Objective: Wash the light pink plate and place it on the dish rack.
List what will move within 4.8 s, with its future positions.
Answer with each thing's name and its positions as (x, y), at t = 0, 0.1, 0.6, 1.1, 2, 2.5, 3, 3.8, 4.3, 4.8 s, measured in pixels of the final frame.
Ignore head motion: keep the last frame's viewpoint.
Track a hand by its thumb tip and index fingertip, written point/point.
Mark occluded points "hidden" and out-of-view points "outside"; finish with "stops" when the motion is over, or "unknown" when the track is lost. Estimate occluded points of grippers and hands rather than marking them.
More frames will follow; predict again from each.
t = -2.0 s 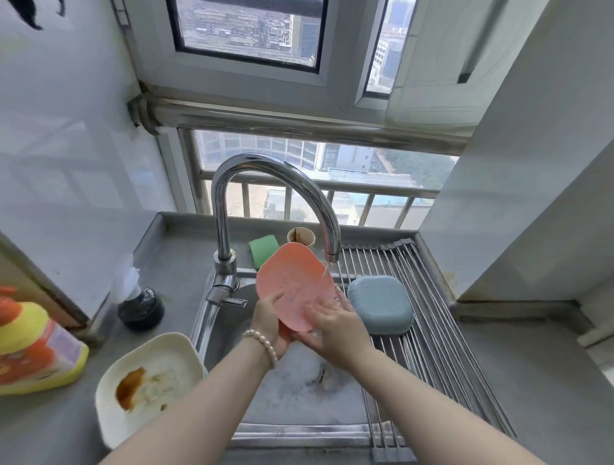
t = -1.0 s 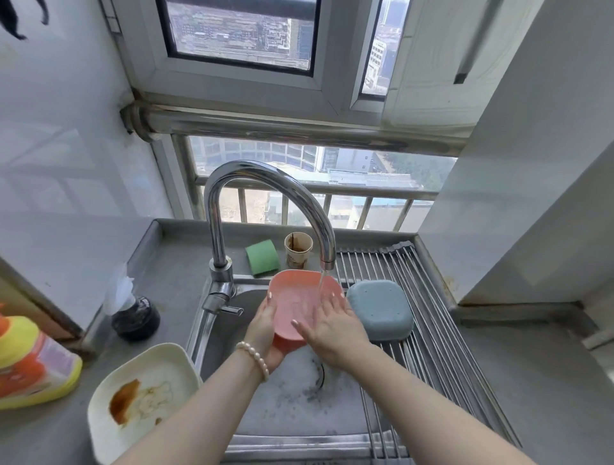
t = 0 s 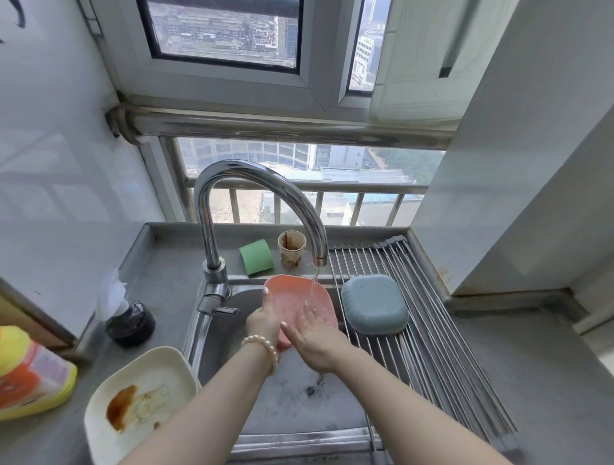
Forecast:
light pink square plate: (299, 310) (300, 309) (307, 306) (295, 321) (293, 303) (331, 324) (323, 329) (300, 312) (305, 315) (299, 316)
left hand: (263, 284)/(281, 310) (264, 289)/(285, 314) (274, 305)/(292, 316) (265, 303)/(274, 308) (276, 266)/(282, 298) (327, 274)/(304, 273) (330, 264)/(330, 257) (279, 266)/(277, 284) (267, 281)/(277, 296) (291, 306)/(308, 321)
right hand: (283, 325)/(300, 305) (281, 314)/(305, 298) (269, 333)/(272, 323) (315, 322)/(318, 342) (284, 278)/(308, 260) (355, 283)/(350, 296) (347, 286)/(342, 293) (314, 266)/(324, 271) (325, 270)/(334, 277) (316, 304)/(329, 316)

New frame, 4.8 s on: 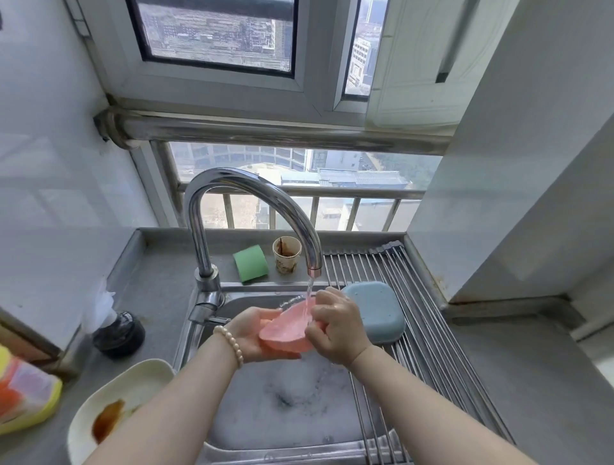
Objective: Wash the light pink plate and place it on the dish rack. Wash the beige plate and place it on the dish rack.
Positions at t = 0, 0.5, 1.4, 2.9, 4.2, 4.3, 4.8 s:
light pink square plate: (293, 327) (319, 311) (288, 322) (299, 341) (346, 321) (361, 316) (374, 308)
left hand: (285, 316)/(302, 331) (277, 297)/(299, 295) (270, 315)/(277, 327) (232, 325)/(242, 329) (343, 340)/(339, 335) (354, 322)/(348, 325) (356, 306)/(349, 304)
right hand: (310, 315)/(323, 328) (276, 315)/(292, 280) (313, 318)/(319, 274) (332, 348)/(321, 343) (371, 311)/(378, 330) (376, 315)/(395, 325) (390, 312)/(404, 320)

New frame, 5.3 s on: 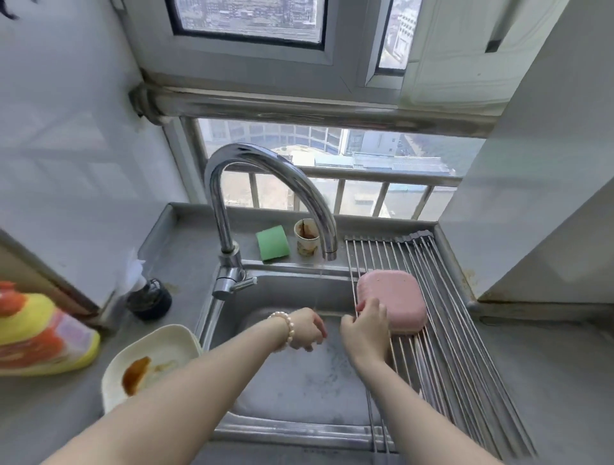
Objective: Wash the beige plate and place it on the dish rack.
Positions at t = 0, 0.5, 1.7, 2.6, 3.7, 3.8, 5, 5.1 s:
beige square plate: (153, 369) (164, 386) (290, 332) (276, 319) (285, 315) (299, 313) (286, 308) (285, 312)
left hand: (317, 336)/(325, 341) (183, 324)/(206, 327) (253, 302)/(265, 308) (239, 291)/(250, 291) (242, 288)/(257, 287) (252, 289)/(269, 287) (243, 271)/(258, 281) (247, 272)/(262, 284)
right hand: (352, 316)/(358, 309) (194, 374)/(206, 367) (210, 357)/(246, 310) (258, 348)/(278, 328) (262, 328)/(301, 318) (248, 323)/(278, 290) (283, 370)/(287, 372) (300, 368)/(302, 369)

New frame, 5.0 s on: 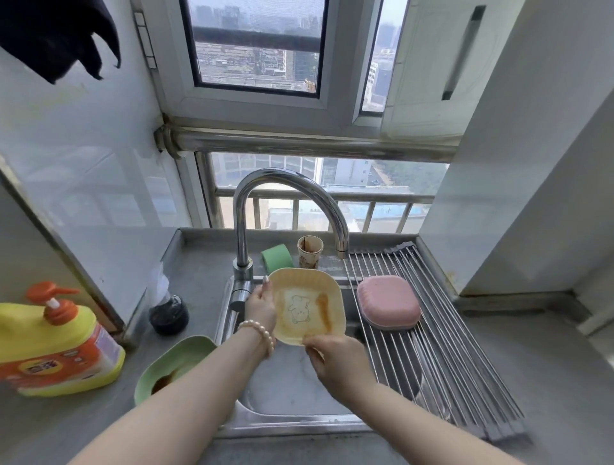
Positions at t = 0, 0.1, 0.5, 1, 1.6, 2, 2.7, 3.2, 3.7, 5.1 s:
beige square plate: (305, 307) (304, 311) (304, 302) (296, 309) (296, 306) (296, 301) (306, 304) (302, 301) (321, 313) (290, 306)
left hand: (267, 276)/(279, 284) (270, 276)/(283, 288) (299, 312)/(309, 312) (272, 311)/(283, 314) (278, 305)/(300, 311) (278, 298)/(293, 294) (290, 303)/(308, 303) (288, 298)/(305, 299) (291, 299)/(315, 306) (279, 308)/(293, 306)
right hand: (310, 358)/(312, 360) (323, 356)/(325, 357) (298, 346)/(288, 346) (302, 355)/(288, 354) (293, 348)/(288, 350) (321, 373)/(310, 358) (312, 354)/(305, 347) (310, 345)/(303, 351) (280, 329)/(290, 299) (321, 368)/(309, 353)

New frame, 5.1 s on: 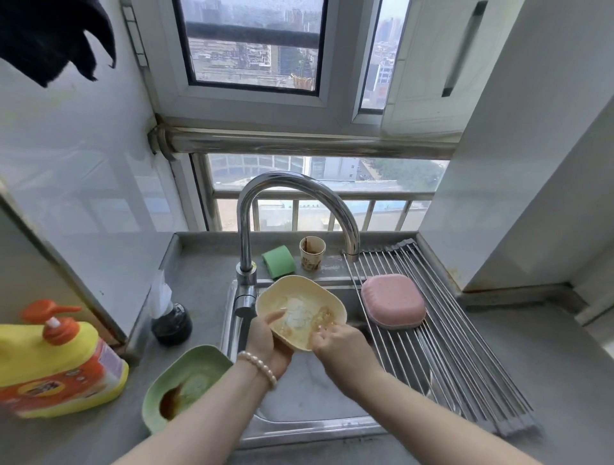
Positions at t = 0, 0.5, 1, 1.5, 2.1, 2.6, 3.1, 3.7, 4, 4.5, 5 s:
beige square plate: (300, 312) (302, 312) (308, 326) (349, 326) (316, 325) (326, 315) (310, 318) (323, 334) (332, 334) (322, 324) (320, 332)
left hand: (290, 314)/(303, 311) (291, 316)/(302, 312) (288, 323)/(311, 328) (307, 312)/(330, 316) (289, 306)/(295, 304) (288, 302)/(305, 310) (267, 305)/(283, 320) (309, 283)/(306, 299) (344, 292)/(330, 290) (282, 297)/(295, 321) (278, 309)/(300, 328)
right hand: (335, 373)/(322, 359) (332, 372)/(332, 353) (331, 353)/(331, 321) (313, 339)/(319, 304) (337, 325)/(346, 330) (310, 281)/(311, 275) (297, 332)/(294, 312) (332, 288)/(333, 300) (351, 288)/(350, 295) (322, 288)/(329, 283) (343, 291)/(336, 305)

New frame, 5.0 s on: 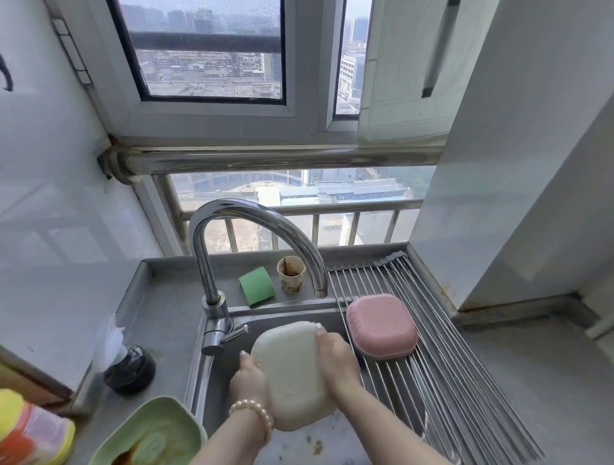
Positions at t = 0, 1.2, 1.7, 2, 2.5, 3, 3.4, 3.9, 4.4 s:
beige square plate: (295, 374) (278, 386) (290, 371) (294, 365) (298, 341) (296, 344) (299, 335) (301, 341) (290, 342)
chrome faucet lever handle: (230, 336) (230, 336) (222, 347) stops
left hand: (245, 350)/(271, 370) (260, 397)/(278, 394) unknown
right hand: (319, 324)/(314, 337) (266, 329)/(263, 318) (235, 355)/(245, 343) (278, 350)/(284, 358) (282, 366)/(275, 348) (277, 381)/(275, 357) (278, 372)/(273, 347) (259, 352)/(264, 332) (324, 366)/(315, 348)

